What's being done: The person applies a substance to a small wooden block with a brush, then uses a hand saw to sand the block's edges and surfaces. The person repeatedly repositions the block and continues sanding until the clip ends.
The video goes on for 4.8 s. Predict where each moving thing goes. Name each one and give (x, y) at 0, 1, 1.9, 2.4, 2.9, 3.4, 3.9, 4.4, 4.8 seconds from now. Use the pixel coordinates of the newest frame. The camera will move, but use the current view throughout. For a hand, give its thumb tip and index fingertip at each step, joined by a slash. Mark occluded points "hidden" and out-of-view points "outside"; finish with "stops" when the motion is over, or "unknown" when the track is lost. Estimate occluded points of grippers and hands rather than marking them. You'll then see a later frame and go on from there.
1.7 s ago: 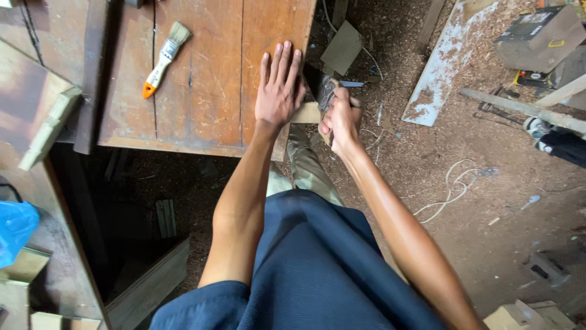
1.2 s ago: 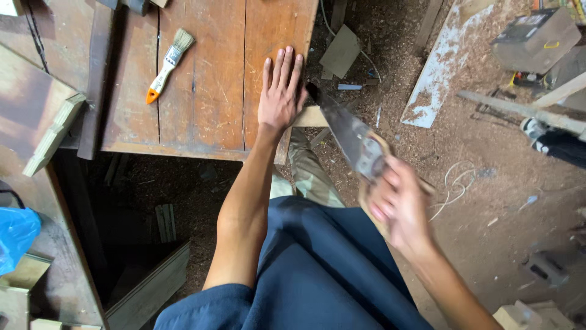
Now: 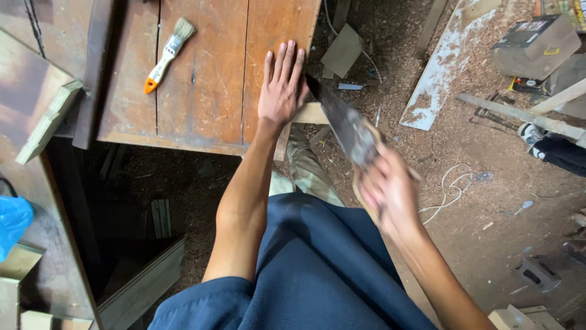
hand saw with wooden handle: (353, 136) (334, 105) (335, 99) (341, 113) (384, 163) (337, 103) (332, 92) (375, 136) (338, 103)
right hand: (384, 152)/(386, 180) (352, 118)/(342, 114) (342, 95)/(339, 113) (362, 124)/(348, 117) (426, 188)/(433, 220) (357, 112)/(347, 116) (343, 91)/(344, 109) (406, 145)/(377, 154) (357, 116)/(360, 134)

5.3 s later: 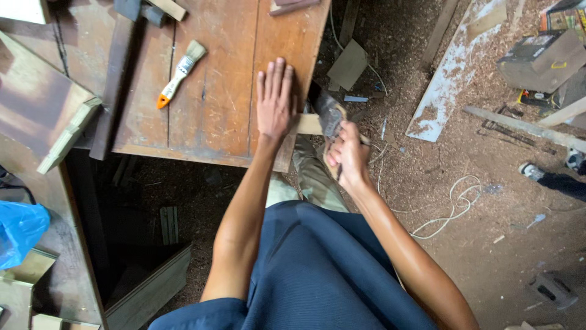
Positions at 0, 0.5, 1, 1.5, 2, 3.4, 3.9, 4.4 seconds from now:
hand saw with wooden handle: (331, 114) (319, 112) (333, 139) (336, 154) (320, 115) (320, 121) (329, 119) (330, 134)
small pale wooden block: (299, 124) (283, 126) (283, 124) (280, 122) (279, 120) (279, 123) stops
right hand: (345, 122)/(348, 140) (331, 111)/(333, 128) (352, 147)/(342, 157) (360, 185)/(358, 206) (330, 136)/(331, 157) (338, 140)/(340, 159) (342, 136)/(348, 155) (356, 148)/(350, 154)

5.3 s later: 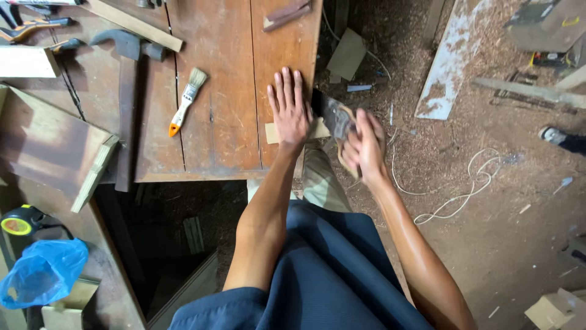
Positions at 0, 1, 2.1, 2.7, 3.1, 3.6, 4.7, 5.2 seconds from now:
hand saw with wooden handle: (337, 116) (373, 152) (335, 110) (332, 107) (359, 138) (382, 154) (341, 117) (334, 110)
right hand: (365, 104)/(359, 126) (421, 163)/(399, 174) (359, 107)/(355, 122) (353, 103)/(346, 116) (396, 132)/(380, 143) (446, 164)/(437, 189) (369, 116)/(360, 128) (350, 99)/(343, 114)

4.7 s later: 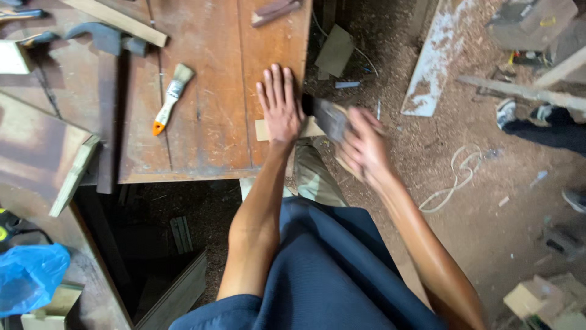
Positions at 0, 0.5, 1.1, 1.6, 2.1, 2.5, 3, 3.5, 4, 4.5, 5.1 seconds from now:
hand saw with wooden handle: (331, 120) (325, 113) (325, 113) (347, 135) (369, 150) (326, 112) (328, 114) (360, 113) (381, 142) (377, 156) (369, 155)
small pale wooden block: (289, 128) (291, 129) (291, 131) (291, 129) (289, 126) (289, 127) (291, 128) (288, 127) (274, 135) (276, 138) (288, 139)
left hand: (298, 96)/(286, 68) (294, 96)/(282, 69) (294, 100)/(284, 72) (296, 98)/(284, 70) (296, 98)/(285, 69) (298, 98)/(285, 69) (297, 98)/(286, 71) (289, 99)/(278, 70) (288, 145)/(272, 108) (266, 134)/(276, 133) (294, 159)/(284, 137)
right hand: (359, 119)/(351, 130) (340, 102)/(333, 117) (338, 100)/(338, 116) (380, 126)/(359, 142) (418, 153)/(399, 163) (348, 107)/(344, 119) (348, 97)/(349, 109) (385, 112)/(370, 123) (387, 133)/(384, 144) (372, 146)/(371, 155) (361, 146)/(359, 151)

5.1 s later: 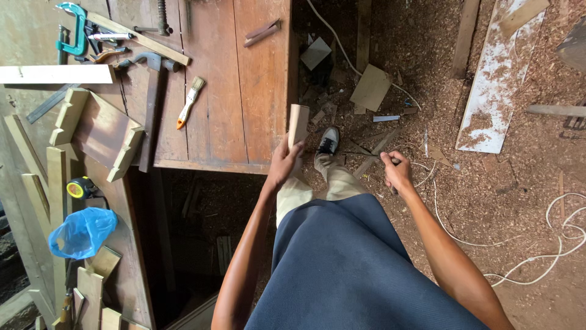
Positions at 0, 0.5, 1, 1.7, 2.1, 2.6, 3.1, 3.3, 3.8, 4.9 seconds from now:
hand saw with wooden handle: (393, 163) (363, 145) (315, 124) (319, 116) (290, 82) (283, 92) (279, 90) stops
small pale wooden block: (298, 129) (302, 145) (279, 118) (271, 112) (266, 114) stops
left hand: (301, 144)/(297, 131) (299, 155)/(298, 131) (276, 133)/(285, 104) (286, 95)/(287, 87) (287, 95)/(286, 90) (287, 102)/(282, 96) (287, 102)/(284, 96) (289, 102)/(284, 100) (292, 103)/(285, 96) (292, 108)/(281, 97)
right hand: (382, 154)/(382, 161) (349, 142)/(355, 143) (299, 130)/(309, 129) (315, 109)/(311, 120) (298, 91)/(287, 94) (286, 105)/(276, 105) (282, 106)/(272, 105) (280, 107)/(271, 105) (279, 105)/(270, 103) (275, 105)/(267, 104)

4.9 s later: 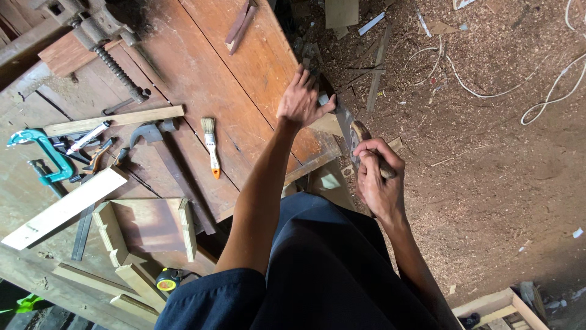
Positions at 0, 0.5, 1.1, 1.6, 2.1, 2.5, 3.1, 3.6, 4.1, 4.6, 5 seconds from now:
hand saw with wooden handle: (351, 131) (351, 134) (334, 111) (336, 111) (343, 139) (346, 141) (330, 108) (329, 110) (362, 170) (331, 109) (370, 175)
left hand: (337, 100)/(309, 89) (338, 102)/(307, 90) (326, 99)/(314, 91) (321, 100)/(310, 96) (322, 98)/(310, 91) stops
right hand: (363, 152)/(355, 157) (364, 157)/(355, 161) (341, 136)/(334, 145) (351, 126)/(342, 132) (354, 153)/(348, 160) (363, 164)/(356, 172) (344, 134)/(338, 142) (336, 133)/(333, 142) (371, 190)/(366, 192) (341, 135)/(336, 143) (396, 221)/(388, 228)

